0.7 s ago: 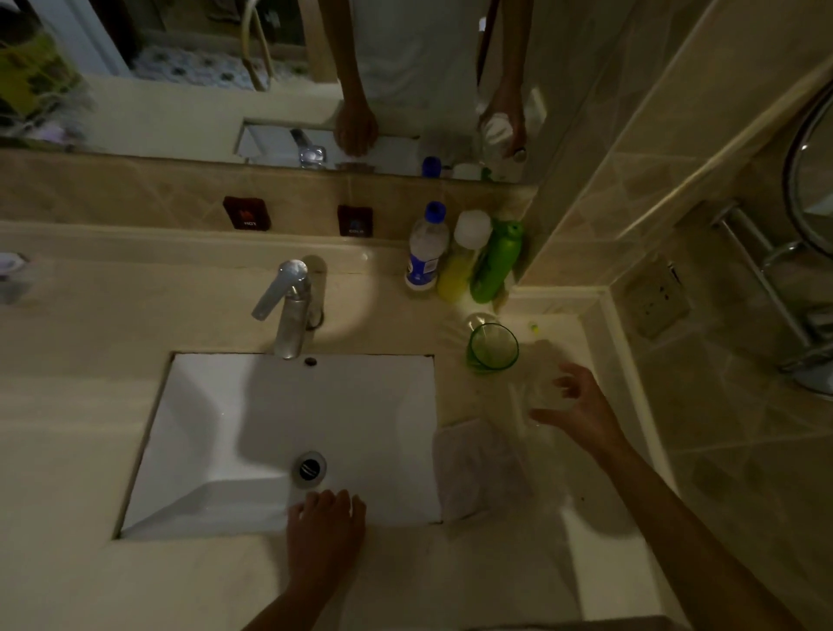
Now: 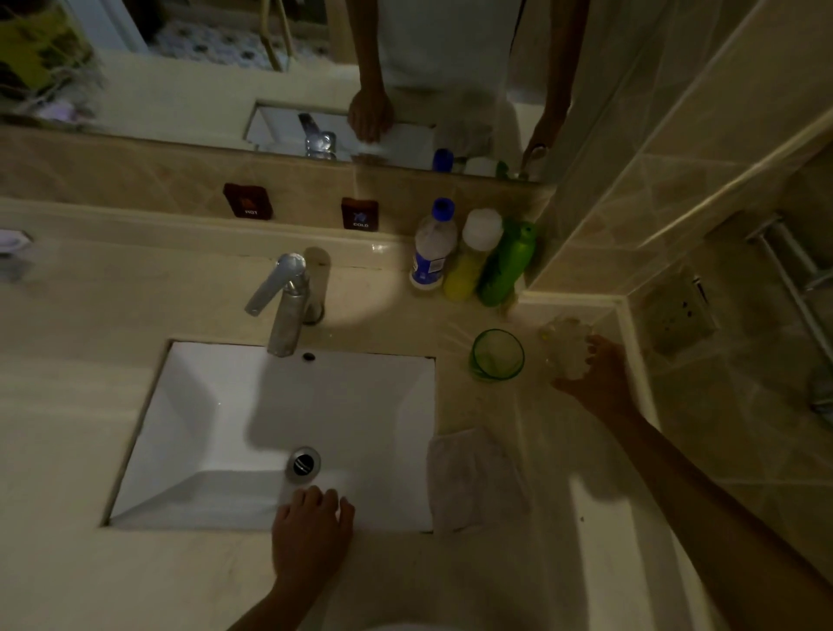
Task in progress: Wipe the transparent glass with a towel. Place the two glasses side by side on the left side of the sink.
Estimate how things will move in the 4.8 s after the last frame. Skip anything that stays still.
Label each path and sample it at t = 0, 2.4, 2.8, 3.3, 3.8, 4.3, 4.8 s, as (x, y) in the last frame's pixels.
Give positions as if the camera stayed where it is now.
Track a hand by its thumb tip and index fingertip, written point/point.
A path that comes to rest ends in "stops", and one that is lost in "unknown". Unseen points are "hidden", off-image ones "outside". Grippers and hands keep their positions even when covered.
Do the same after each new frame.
green drinking glass: (496, 355) (490, 332) (401, 389) (72, 534) outside outside (11, 275)
clear drinking glass: (565, 349) (604, 343) (540, 375) (234, 490) (52, 425) (100, 273) (119, 274)
left hand: (341, 512)/(329, 530) (514, 367)/(478, 323) (446, 425)/(383, 372) (140, 575)/(49, 517) outside outside (39, 308)/(3, 264)
right hand: (549, 389)/(589, 350) (579, 361)/(609, 323) (515, 427)/(535, 354) (205, 563)/(244, 442) (2, 486)/(79, 379) (59, 309)/(123, 250) (91, 306)/(141, 263)

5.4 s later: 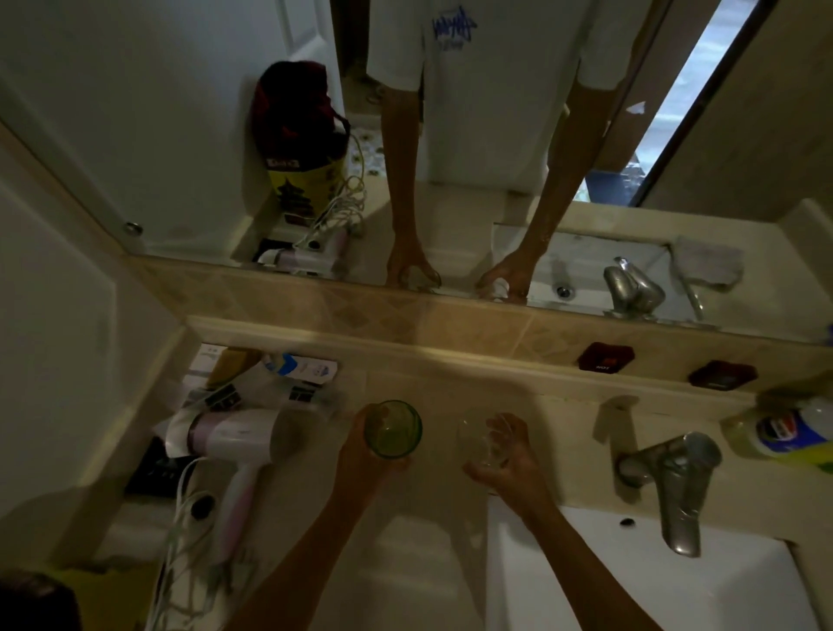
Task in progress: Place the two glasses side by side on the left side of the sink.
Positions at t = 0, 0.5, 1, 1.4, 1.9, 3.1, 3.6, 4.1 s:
green drinking glass: (392, 431) (391, 431) (398, 433) (402, 425) (408, 426) (401, 429) stops
clear drinking glass: (483, 440) (482, 435) (481, 438) (485, 440) (481, 441) (490, 439) (516, 444) (530, 444)
left hand: (410, 468)/(378, 411) (387, 482)/(369, 404) (381, 470)/(404, 402) (417, 460)/(391, 386) (404, 458)/(409, 393) (421, 465)/(386, 408) (414, 467)/(385, 412) (411, 463)/(381, 415)
right hand: (462, 471)/(486, 420) (495, 472)/(487, 391) (491, 470)/(473, 400) (463, 470)/(490, 403) (468, 470)/(474, 399) (459, 469)/(506, 425) (495, 474)/(529, 440) (506, 475)/(543, 437)

